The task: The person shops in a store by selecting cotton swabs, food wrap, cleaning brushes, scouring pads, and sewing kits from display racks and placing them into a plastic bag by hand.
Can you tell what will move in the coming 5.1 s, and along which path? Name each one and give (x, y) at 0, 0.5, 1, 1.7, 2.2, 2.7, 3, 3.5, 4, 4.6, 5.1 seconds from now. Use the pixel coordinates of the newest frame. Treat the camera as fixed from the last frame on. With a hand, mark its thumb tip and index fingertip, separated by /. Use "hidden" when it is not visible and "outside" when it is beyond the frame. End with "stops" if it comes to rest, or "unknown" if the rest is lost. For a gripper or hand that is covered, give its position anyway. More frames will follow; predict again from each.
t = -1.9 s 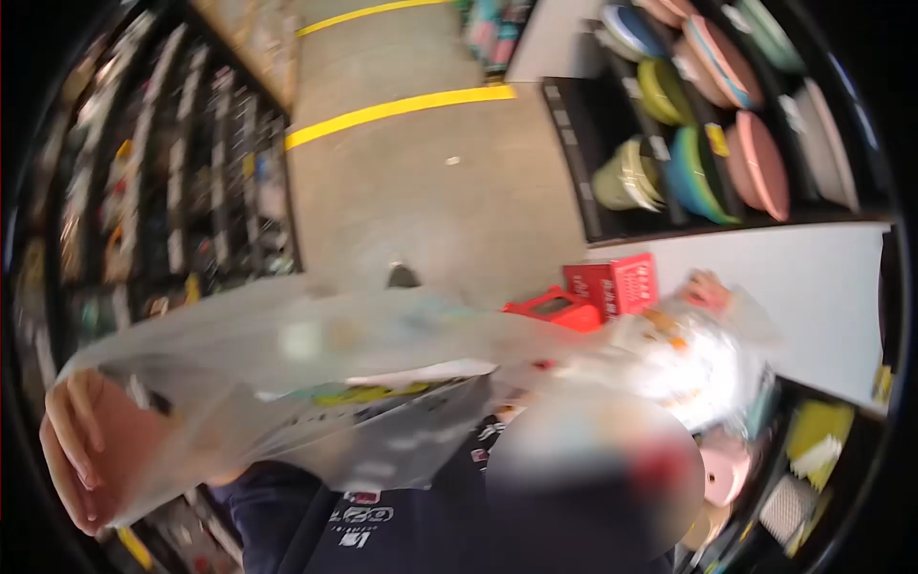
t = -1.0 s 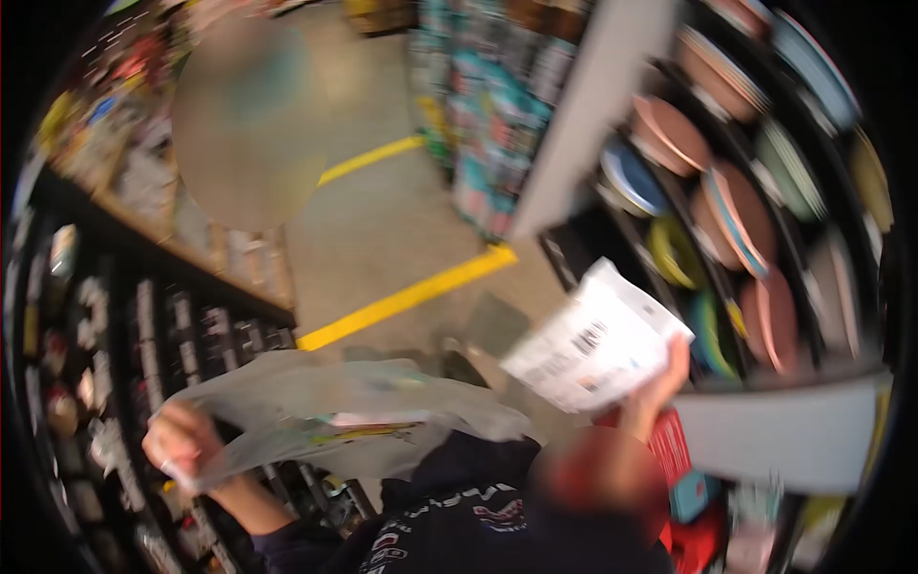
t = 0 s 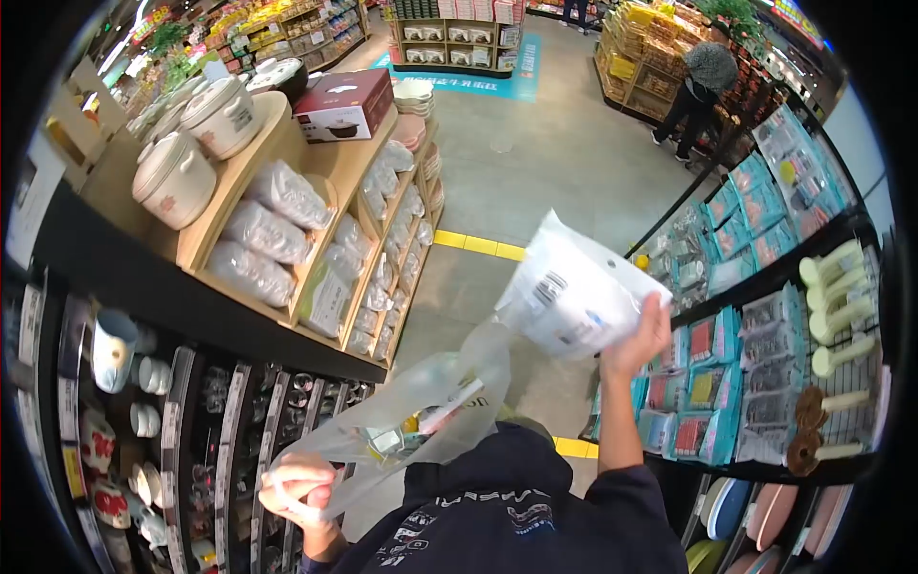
translucent plastic shopping bag: (409, 419) (346, 214) (351, 187) (363, 167) (367, 145) (363, 130) (355, 127) (317, 143) (347, 163) (541, 159) (660, 184)
white and orange packet of cotton swabs: (577, 291) (395, 103) (304, 123) (304, 165) (299, 167) (306, 164) stops
clear packet with gray flower-decorated fabric: (384, 439) (320, 235) (347, 199) (357, 173) (365, 149) (355, 135) (349, 131) hidden hidden hidden (602, 268)
small yellow bottle: (410, 425) (307, 242) (353, 190) (362, 166) (369, 144) (362, 130) hidden hidden hidden (512, 157) (649, 176)
pack of pink and yellow scouring pads: (452, 406) (363, 201) (359, 173) (370, 158) (379, 136) (373, 122) hidden hidden hidden hidden hidden
left hand: (332, 493)/(329, 480) (318, 269)/(315, 293) (335, 207)/(332, 238) (355, 167)/(350, 195) (367, 138)/(362, 162) (367, 125)/(363, 139) (377, 125)/(371, 125) (336, 152)/(334, 147) (346, 195)/(341, 185) (548, 199)/(546, 189) (661, 204)/(657, 193)
right hand: (656, 298)/(644, 290) (448, 77)/(438, 81) (312, 111)/(315, 114) (338, 164)/(333, 133) (339, 162)/(329, 144) (374, 115)/(364, 114) (385, 200)/(376, 207) (381, 292)/(366, 290) (393, 270)/(376, 264) (472, 286)/(476, 272) (612, 287)/(619, 264)

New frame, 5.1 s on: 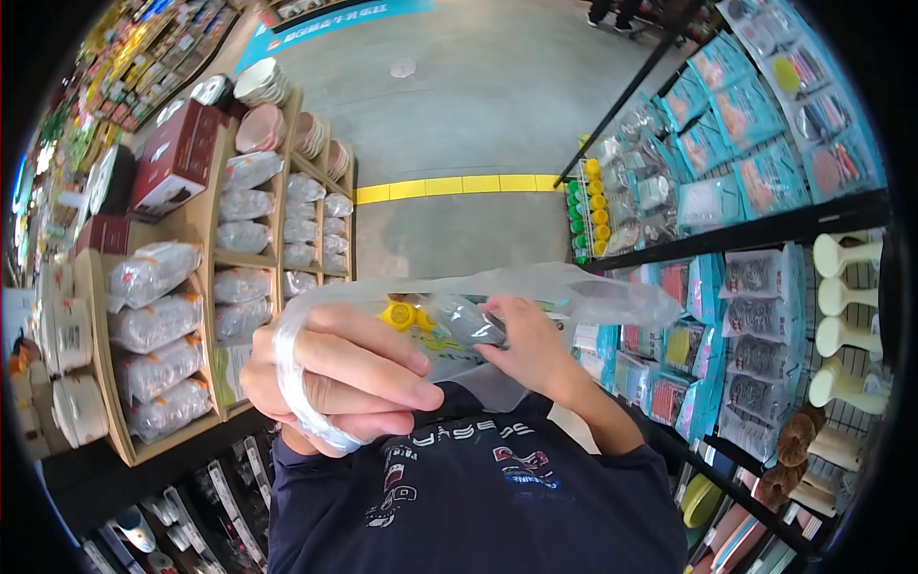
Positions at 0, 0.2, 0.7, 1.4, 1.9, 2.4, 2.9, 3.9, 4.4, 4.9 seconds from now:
translucent plastic shopping bag: (445, 323) (550, 271) (633, 193) (571, 96) (608, 72) (665, 78) (669, 69) (625, 33) (622, 29) (608, 24)
clear packet with gray flower-decorated fabric: (466, 321) (543, 323) (646, 292) (566, 151) (563, 107) (614, 84) (682, 207) (644, 188) (636, 162) (628, 150)
brown bristle brush with wooden handle: hidden hidden hidden hidden hidden hidden (655, 56) (602, 15) (606, 26) (587, 11)
small yellow bottle: (406, 316) (527, 265) (608, 163) hidden hidden (641, 57) (654, 60) (599, 18) (592, 15) (584, 13)
pack of pink and yellow scouring pads: hidden hidden (650, 210) (622, 115) (605, 74) (678, 96) (685, 89) (633, 45) (634, 47) (621, 43)
left hand: (421, 429)/(409, 402) (498, 380)/(486, 343) (584, 206)/(585, 184) (508, 100)/(533, 69) (555, 63)/(562, 51) (622, 59)/(628, 48) outside outside outside outside
right hand: (487, 344)/(494, 306) (565, 350)/(584, 306) (673, 315)/(669, 280) (567, 164)/(581, 153) (598, 173)/(626, 143) (601, 101)/(615, 87) (674, 194)/(680, 199) (640, 172)/(638, 181) (633, 148)/(627, 162) (631, 137)/(623, 149)

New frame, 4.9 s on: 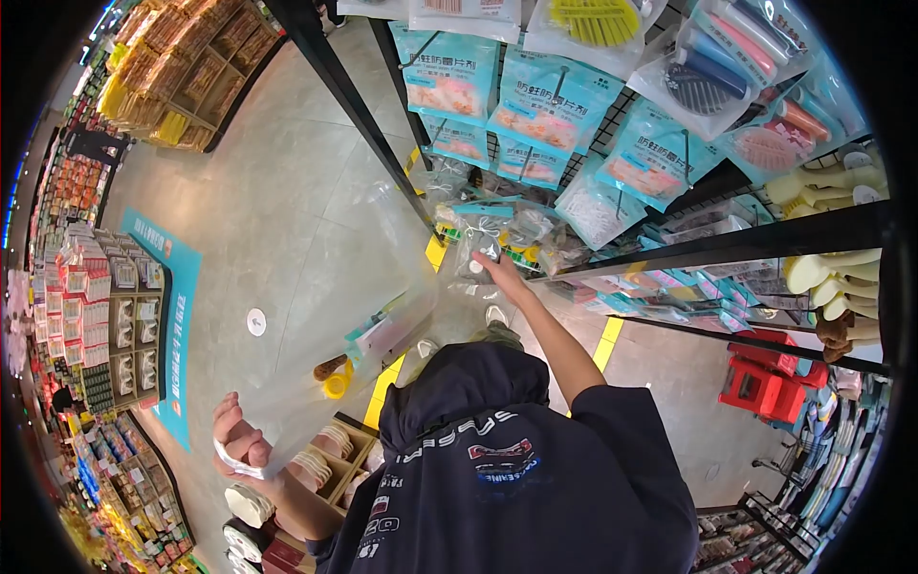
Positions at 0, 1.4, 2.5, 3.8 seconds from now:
translucent plastic shopping bag: (351, 330) hidden (260, 419) (330, 446)
brown bristle brush with wooden handle: (330, 369) hidden hidden (598, 435)
small yellow bottle: (337, 383) hidden hidden (284, 450)
right hand: (476, 253)/(479, 254) (480, 218)/(492, 216) (349, 414)/(350, 411) (586, 490)/(603, 444)

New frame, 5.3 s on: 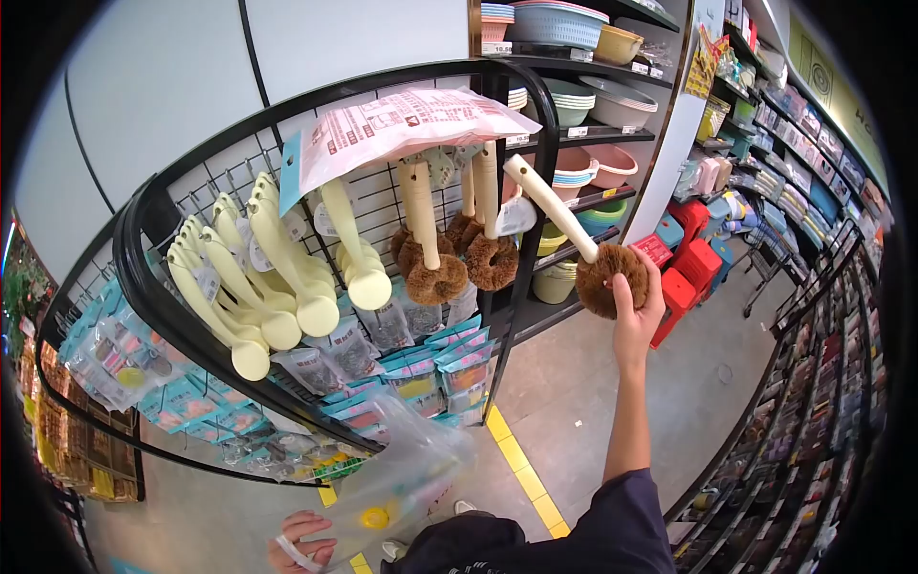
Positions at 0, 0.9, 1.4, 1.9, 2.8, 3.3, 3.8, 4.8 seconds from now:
translucent plastic shopping bag: (394, 481) (383, 496) (399, 478) (387, 504) (386, 499) (358, 515) (268, 552) outside
brown bristle brush with wooden handle: (585, 247) (578, 186) (581, 206) (554, 244) (512, 242) (490, 241) stops
small yellow bottle: (376, 517) (368, 532) (380, 521) (363, 536) (368, 533) (338, 544) hidden hidden
left hand: (337, 550)/(334, 545) (332, 551)/(316, 529) (344, 548)/(334, 538) (343, 552)/(336, 545) (342, 560)/(335, 554) (336, 568)/(332, 564) outside outside
right hand: (619, 276)/(632, 251) (604, 205)/(623, 187) (604, 223)/(622, 206) (580, 266)/(581, 252) (538, 277)/(533, 271) (474, 391)/(464, 386) (333, 569)/(336, 570) outside

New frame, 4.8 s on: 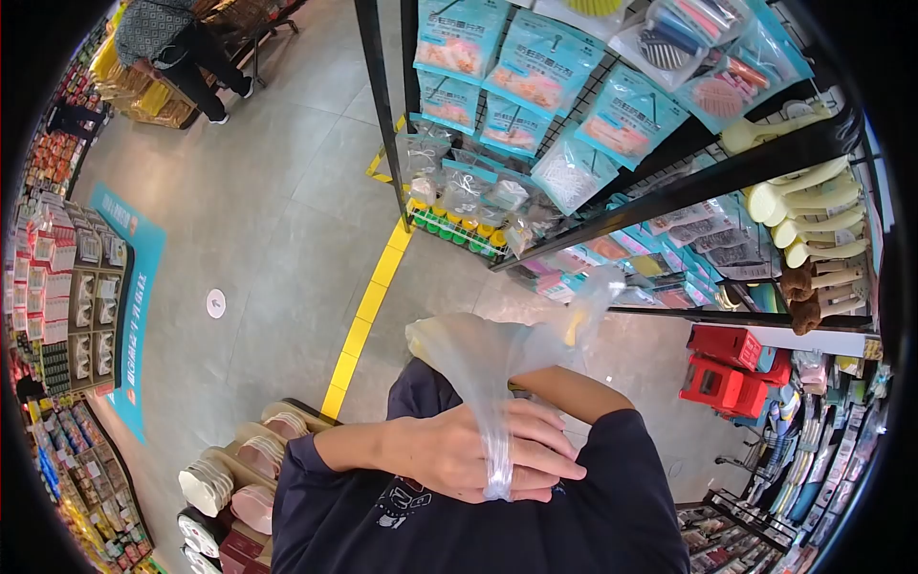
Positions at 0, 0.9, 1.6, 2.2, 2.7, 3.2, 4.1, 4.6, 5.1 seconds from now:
translucent plastic shopping bag: (480, 359) (339, 363) (330, 323) (368, 291) (386, 306) (393, 304) (404, 300) (398, 309) (400, 307)
small yellow bottle: hidden (244, 352) (315, 350) (459, 275) (479, 248) (491, 237) (444, 219) (450, 220) (461, 223)
left hand: (544, 491)/(566, 478) (456, 513)/(473, 501) (436, 435)/(445, 407) (411, 332)/(409, 324) (418, 349)/(415, 347) unknown
right hand: (433, 350)/(430, 347) (333, 340)/(330, 335) (336, 340)/(333, 335) (456, 281)/(464, 270) (471, 231)/(470, 242) (489, 220)/(483, 232) (440, 206)/(431, 214) (443, 204)/(437, 212) (459, 209)/(451, 217)

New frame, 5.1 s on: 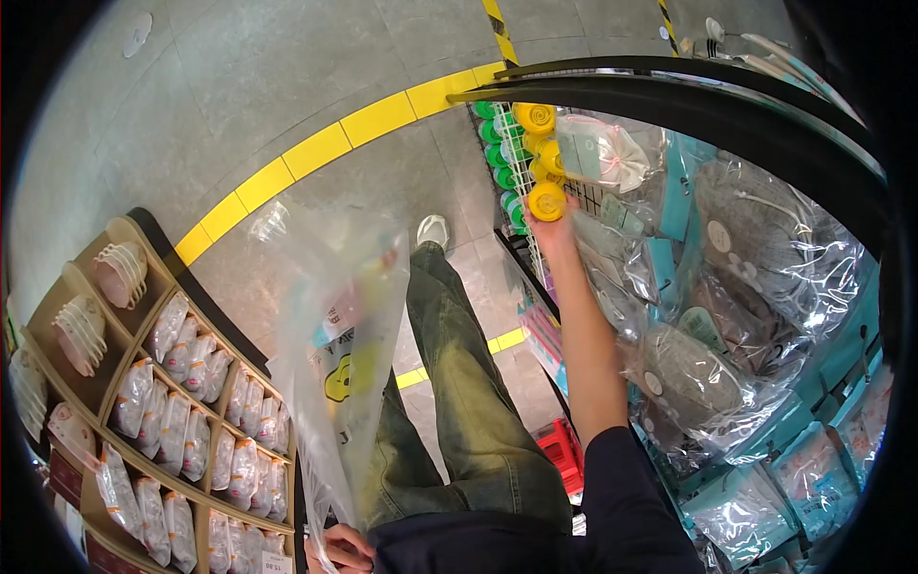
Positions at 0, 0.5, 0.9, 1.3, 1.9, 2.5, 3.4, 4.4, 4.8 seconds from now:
translucent plastic shopping bag: (337, 352) (356, 353) (346, 351) (339, 346) (310, 457) hidden hidden outside outside
small yellow bottle: (546, 201) (559, 193) (556, 185) (556, 183) (559, 193) hidden hidden hidden hidden
pack of pink and yellow scouring pads: (341, 309) (360, 319) (358, 303) (350, 300) (297, 418) outside hidden outside outside
left hand: (368, 569)/(363, 565) (370, 570)/(363, 564) (378, 571)/(371, 563) outside/(366, 568) outside unknown
right hand: (570, 191)/(547, 184) (576, 186)/(554, 181) (580, 179)/(557, 176) (573, 184)/(561, 177) (486, 285)/(489, 275) (225, 567)/(214, 552) outside outside outside

